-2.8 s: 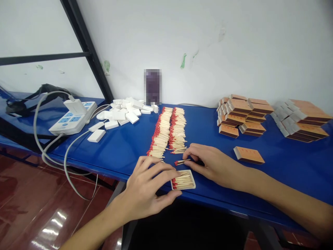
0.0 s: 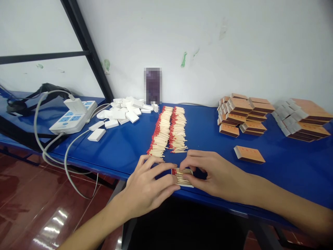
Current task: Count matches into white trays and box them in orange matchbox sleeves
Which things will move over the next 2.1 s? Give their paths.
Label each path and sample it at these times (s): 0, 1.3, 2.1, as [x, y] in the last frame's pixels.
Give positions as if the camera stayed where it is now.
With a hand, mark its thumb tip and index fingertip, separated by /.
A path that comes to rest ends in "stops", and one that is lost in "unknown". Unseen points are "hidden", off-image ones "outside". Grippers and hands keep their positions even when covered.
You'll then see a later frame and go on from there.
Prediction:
left hand: [176, 185]/[174, 183] [178, 184]/[179, 177] [179, 183]/[178, 177]
right hand: [184, 173]/[183, 177] [183, 173]/[188, 175] [183, 164]/[184, 166]

